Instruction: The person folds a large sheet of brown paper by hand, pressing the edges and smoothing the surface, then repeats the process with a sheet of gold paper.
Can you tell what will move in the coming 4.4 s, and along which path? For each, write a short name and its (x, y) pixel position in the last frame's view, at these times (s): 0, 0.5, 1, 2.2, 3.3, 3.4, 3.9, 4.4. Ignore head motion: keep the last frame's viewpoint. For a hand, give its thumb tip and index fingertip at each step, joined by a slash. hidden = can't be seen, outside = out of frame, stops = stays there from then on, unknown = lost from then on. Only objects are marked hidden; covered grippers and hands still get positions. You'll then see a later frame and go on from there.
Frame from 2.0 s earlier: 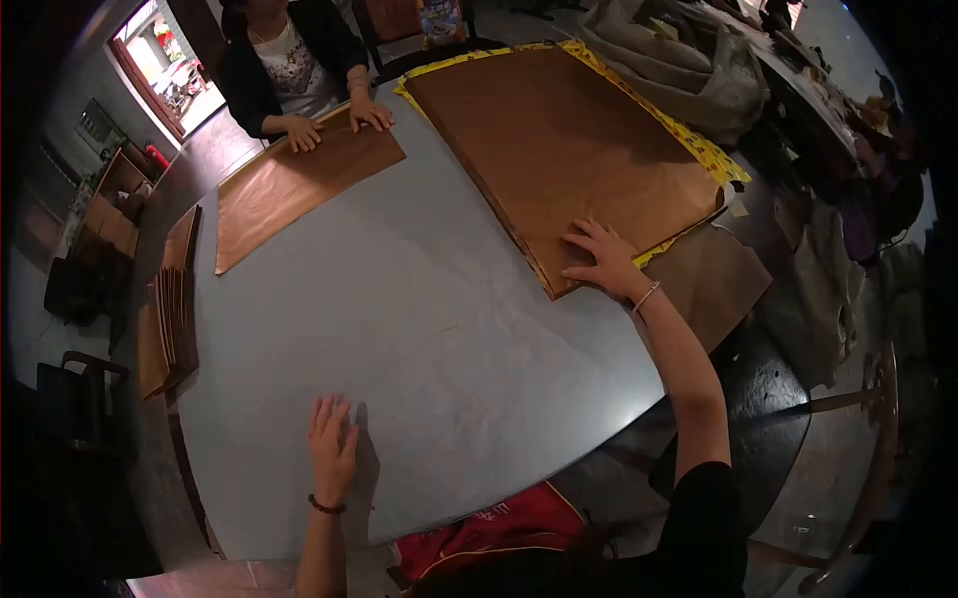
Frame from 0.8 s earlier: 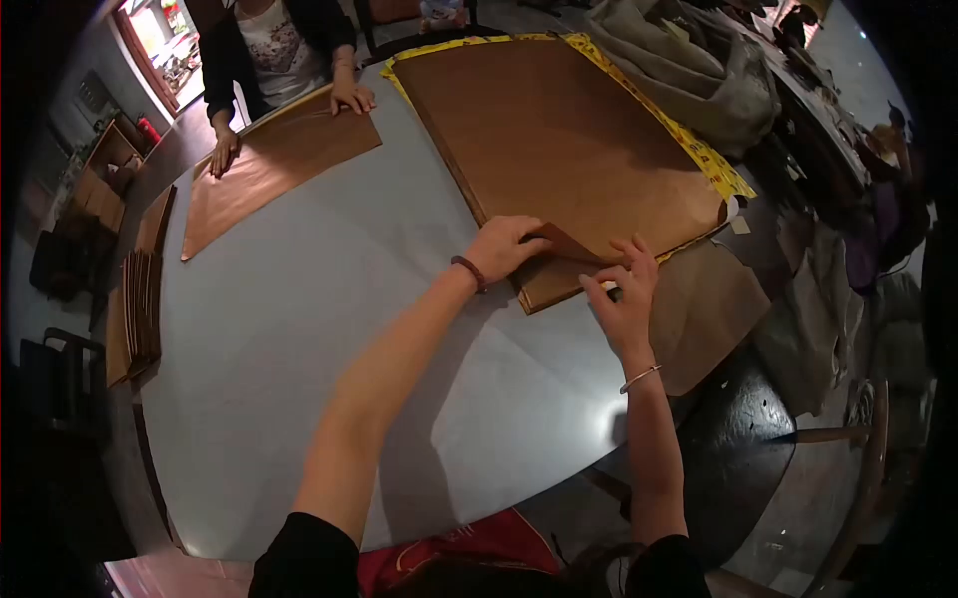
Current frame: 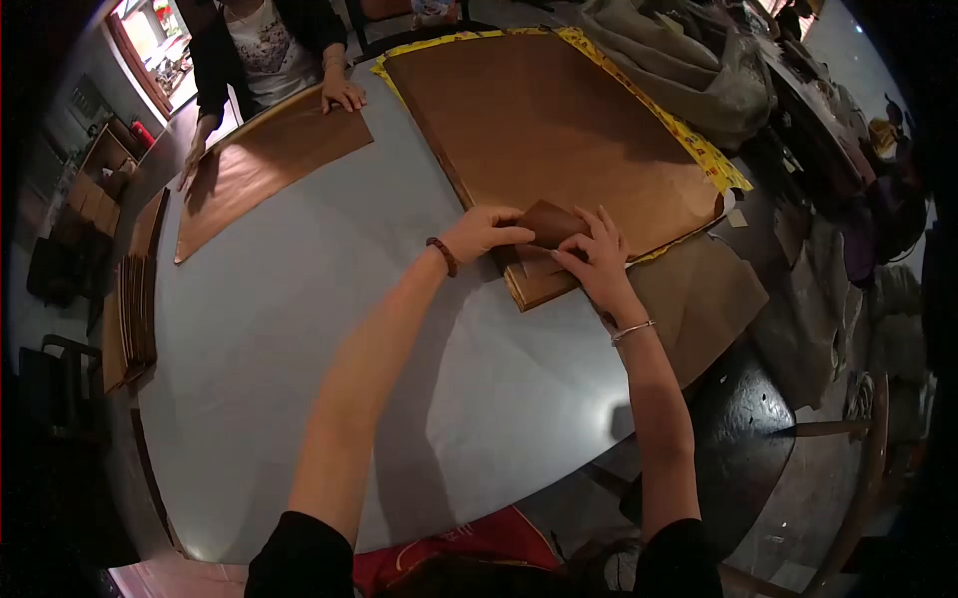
large brown and gold paper sheet: (546, 142) (544, 141) (542, 140) (545, 143) (540, 139) (541, 139) (541, 138) (577, 133)
right hand: (555, 257)/(562, 254) (557, 240)/(561, 226) (557, 239)/(557, 226) (555, 275)/(559, 266) (566, 232)/(565, 220) (569, 230)/(571, 211) (560, 226)/(569, 227) (554, 231)/(555, 219)

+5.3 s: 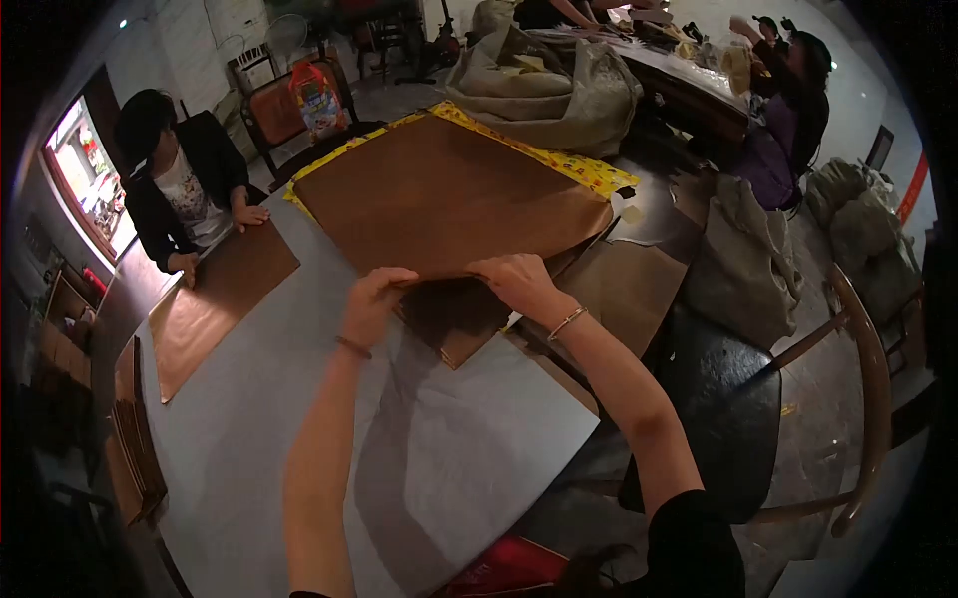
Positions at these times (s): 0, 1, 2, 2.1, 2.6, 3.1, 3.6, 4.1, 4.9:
large brown and gold paper sheet: (446, 203) (409, 227) outside outside (368, 530) (340, 541) (328, 527) (368, 496) (375, 494)
left hand: (399, 288)/(411, 278) (313, 319)/(297, 284) (376, 519)/(376, 487) (350, 540)/(343, 501) (217, 596)/(205, 577) outside/(233, 589) outside/(218, 594) (246, 589)/(221, 574) (282, 580)/(249, 561)
right hand: (483, 275)/(470, 267) (430, 319)/(414, 311) unknown

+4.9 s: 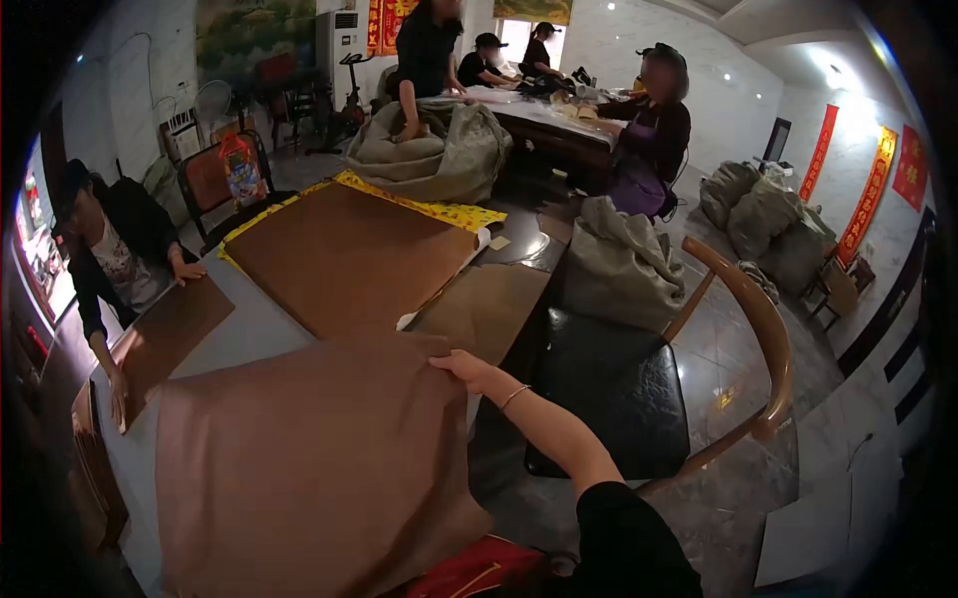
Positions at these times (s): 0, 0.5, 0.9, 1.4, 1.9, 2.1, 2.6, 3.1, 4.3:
large brown and gold paper sheet: (307, 466) (311, 482) (316, 480) (297, 495) (277, 504) stops
left hand: (238, 569)/(208, 556) (246, 591)/(213, 578) (222, 586)/(189, 573) (199, 566)/(177, 563) outside outside outside outside outside
right hand: (428, 359)/(421, 360) (439, 381)/(430, 379) (459, 412)/(446, 415) (464, 482)/(454, 476) (457, 496)/(445, 487) (457, 501)/(447, 491) (450, 512)/(440, 502) (449, 515)/(439, 510) (472, 462)/(464, 472)

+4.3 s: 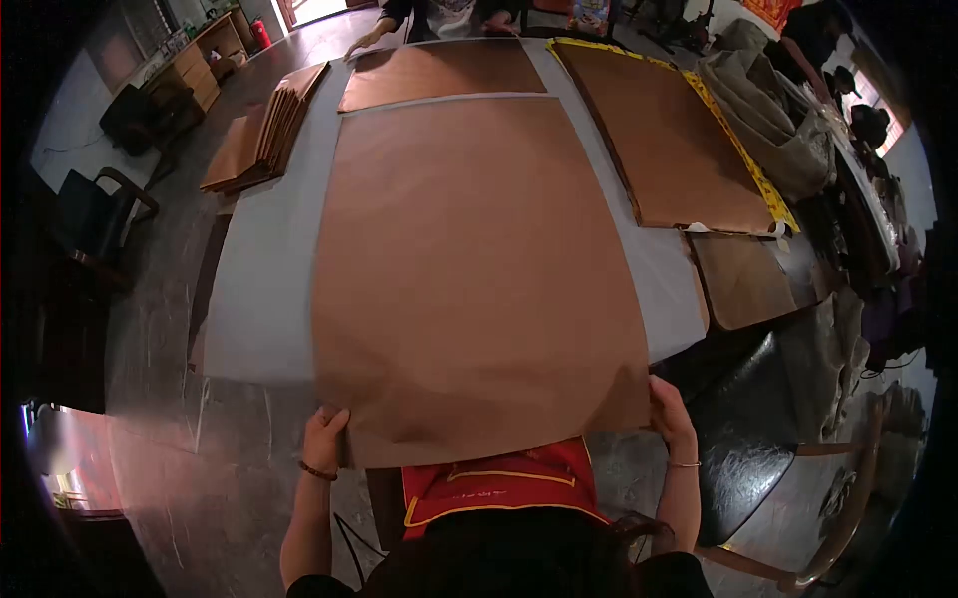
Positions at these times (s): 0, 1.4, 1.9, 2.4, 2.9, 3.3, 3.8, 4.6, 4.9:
large brown and gold paper sheet: (472, 262) (473, 246) (481, 227) (480, 226) (467, 230) (467, 225) (461, 224) (453, 253) (453, 258)
left hand: (347, 410)/(349, 402) (532, 258)/(554, 233) (480, 131)/(486, 115) (562, 152)/(572, 136) (551, 157)/(558, 135) (390, 128)/(376, 116) (399, 127)/(371, 114) (491, 295)/(497, 250) (353, 237)/(338, 211)
right hand: (657, 377)/(638, 378) (607, 385)/(604, 375) (604, 373)/(603, 366) (603, 369)/(602, 365) (599, 357)/(598, 355) (591, 348)/(590, 348) (598, 364)/(596, 364) (606, 382)/(605, 374) (607, 384)/(604, 374)

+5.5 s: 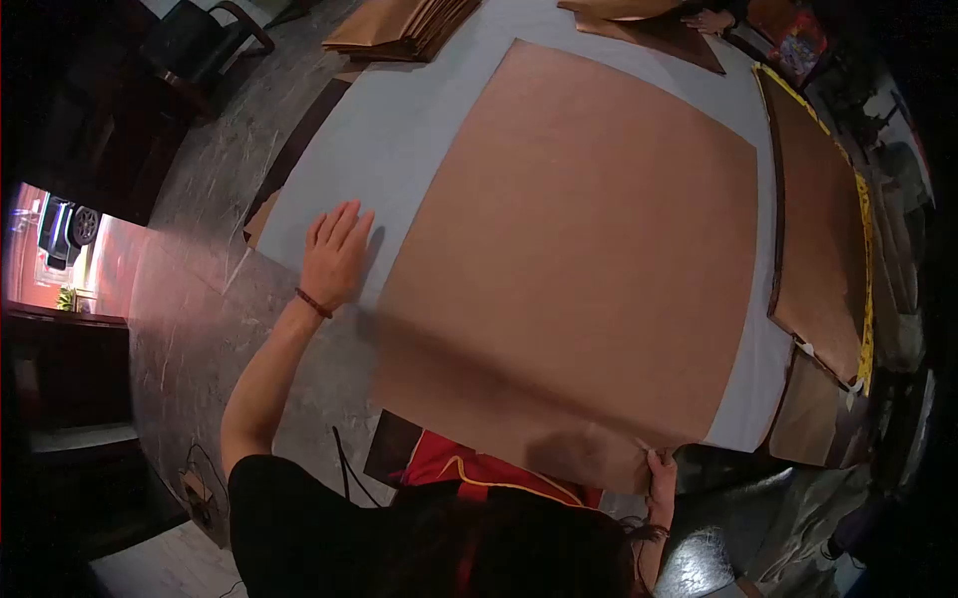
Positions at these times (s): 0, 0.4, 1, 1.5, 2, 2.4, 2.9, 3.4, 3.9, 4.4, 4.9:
large brown and gold paper sheet: (569, 269) (566, 278) (562, 288) (536, 300) (546, 337) (554, 355) (564, 332) (620, 209) (610, 190) (614, 175) (613, 167)
left hand: (359, 241)/(362, 208) (353, 322)/(372, 311) (374, 319)/(395, 322) (382, 351)/(392, 352) (354, 373)/(370, 365) (327, 374)/(349, 357) (335, 315)/(351, 314) (440, 140)/(451, 131) (471, 117)/(473, 113) (480, 109)/(480, 107) (482, 61)/(483, 68)
right hand: (653, 449)/(652, 433) (650, 457)/(650, 442) (651, 466)/(650, 450) (657, 462)/(657, 444) (664, 499)/(665, 476) (669, 529)/(674, 505) (763, 494)/(757, 481) (795, 232)/(784, 238) (753, 196)/(744, 201) (748, 183)/(741, 188) (746, 184)/(738, 185)

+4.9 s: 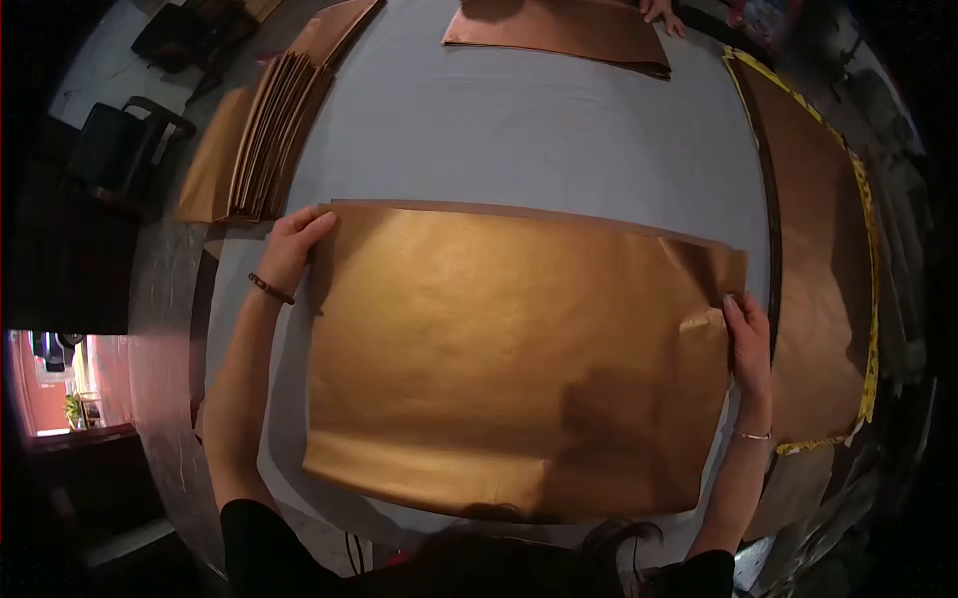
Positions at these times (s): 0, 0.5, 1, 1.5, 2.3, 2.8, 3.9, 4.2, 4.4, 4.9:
large brown and gold paper sheet: (521, 359) (510, 345) (517, 343) (511, 340) (568, 349) (565, 340) (486, 339) (484, 342) (486, 340) (497, 334)
left hand: (327, 214)/(335, 215) (334, 220)/(339, 218) (334, 219)/(330, 213) (334, 221)/(325, 189) (324, 221)/(311, 185) (329, 223)/(308, 184) (330, 232)/(304, 186) (332, 231)/(310, 185) (331, 236)/(315, 186) (327, 234)/(303, 186)
right hand: (728, 302)/(716, 298) (733, 294)/(722, 285) (731, 294)/(721, 286) (728, 291)/(729, 276) (729, 296)/(729, 290) stops

